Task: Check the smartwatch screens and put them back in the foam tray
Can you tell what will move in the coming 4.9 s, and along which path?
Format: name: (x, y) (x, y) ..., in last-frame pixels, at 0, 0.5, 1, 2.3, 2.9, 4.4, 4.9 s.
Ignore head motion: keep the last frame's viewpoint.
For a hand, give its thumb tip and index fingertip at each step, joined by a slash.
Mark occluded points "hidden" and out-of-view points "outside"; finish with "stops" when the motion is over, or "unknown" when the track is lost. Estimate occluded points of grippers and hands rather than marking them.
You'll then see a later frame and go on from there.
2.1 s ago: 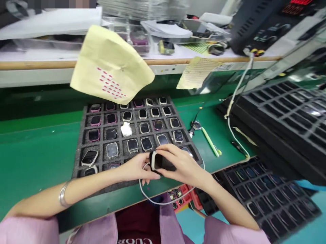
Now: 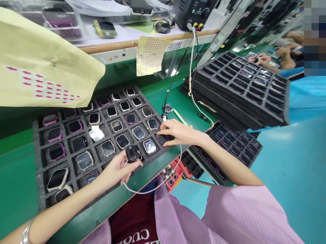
black charging dock with white cable: (132, 154) (130, 151) hidden hidden hidden (136, 159) (127, 138)
purple smartwatch: (145, 147) (135, 152) (132, 153) (137, 160) (138, 159) (165, 131) (162, 125)
left hand: (141, 161)/(138, 157) (140, 170)/(137, 155) (132, 154)/(132, 156) (139, 173)/(137, 164) (140, 171)/(137, 163) (140, 174)/(141, 164) (128, 182)/(123, 139)
right hand: (163, 146)/(157, 136) (132, 165)/(127, 149) (126, 161)/(121, 145) (138, 168)/(127, 152) (138, 167)/(127, 151) (163, 139)/(160, 128) (129, 181)/(123, 177)

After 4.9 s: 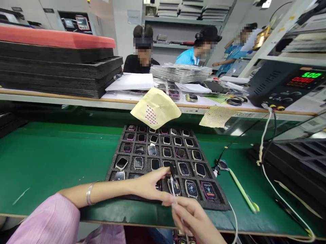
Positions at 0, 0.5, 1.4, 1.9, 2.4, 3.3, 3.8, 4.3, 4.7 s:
black charging dock with white cable: (172, 170) (186, 170) (213, 170) stops
cream smartwatch: (120, 176) (120, 176) (120, 176) (123, 165) stops
purple smartwatch: (136, 181) (136, 181) (136, 181) (137, 168) (139, 162) (139, 162) (140, 164) stops
black foam tray of watches: (166, 161) (163, 159) (157, 150) stops
left hand: (173, 202)/(176, 167) (120, 192)/(117, 160) (127, 156)/(127, 144) (125, 164)/(122, 162) (129, 160)/(128, 162) (130, 165)/(132, 156) (131, 168)/(133, 158) stops

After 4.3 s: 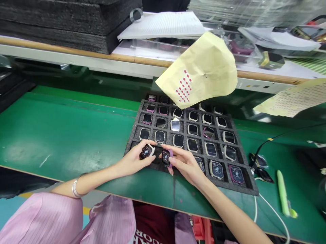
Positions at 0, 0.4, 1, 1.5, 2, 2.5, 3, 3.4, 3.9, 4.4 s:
purple smartwatch: (167, 157) (168, 157) (169, 159) (166, 157) (168, 158) (168, 156) (169, 157) (171, 155) (168, 156) (158, 155)
right hand: (168, 159)/(161, 146) (170, 160)/(163, 145) (171, 160)/(164, 147) (171, 158)/(162, 144) (172, 156)/(163, 144) (172, 158)/(165, 141) (173, 158)/(165, 141) (171, 156)/(166, 141) (165, 166)/(164, 143) (174, 157)/(172, 153)

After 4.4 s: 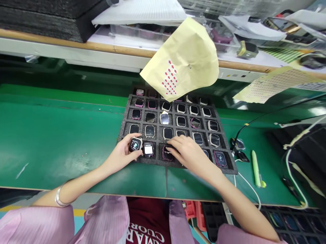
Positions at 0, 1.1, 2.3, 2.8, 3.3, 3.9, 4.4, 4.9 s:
cream smartwatch: (135, 144) (134, 148) (133, 149) (137, 152) (132, 148) (140, 147) (141, 149) (136, 147)
purple smartwatch: (168, 152) (160, 147) (166, 148) (166, 149) (168, 151) (162, 148) (163, 150) (164, 145)
left hand: (143, 151)/(141, 135) (142, 150)/(142, 137) (139, 151)/(143, 139) (142, 155)/(146, 143) (138, 152)/(142, 139) (141, 153)/(146, 137) (142, 154)/(147, 139) (144, 153)/(144, 139)
right hand: (164, 149)/(163, 145) (163, 149)/(155, 134) (169, 150)/(161, 135) (168, 151)/(160, 137) (169, 153)/(161, 138) (164, 151)/(157, 134) (164, 151)/(159, 135) (166, 153)/(162, 132)

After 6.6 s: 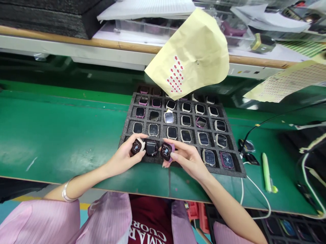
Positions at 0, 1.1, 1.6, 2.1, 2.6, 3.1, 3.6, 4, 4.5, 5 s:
cream smartwatch: (137, 146) (144, 147) (146, 150) (141, 149) (139, 151) (138, 149) (137, 147) (138, 148) (144, 147) (146, 149)
left hand: (143, 150)/(147, 138) (145, 150)/(150, 137) (146, 153)/(152, 139) (149, 155)/(150, 142) (145, 155)/(149, 144) (144, 153)/(148, 143) (145, 151)/(149, 139) (145, 153)/(149, 139) (145, 153)/(150, 137) (147, 154)/(152, 139)

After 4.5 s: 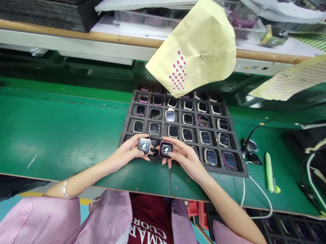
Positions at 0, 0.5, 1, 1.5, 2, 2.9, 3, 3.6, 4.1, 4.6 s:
left hand: (145, 152)/(150, 136) (147, 153)/(152, 138) (148, 155)/(151, 143) (148, 154)/(150, 142) (146, 153)/(150, 141) (144, 150)/(148, 138) (144, 150)/(148, 138) (147, 152)/(149, 138) (145, 152)/(151, 136) (148, 153)/(153, 139)

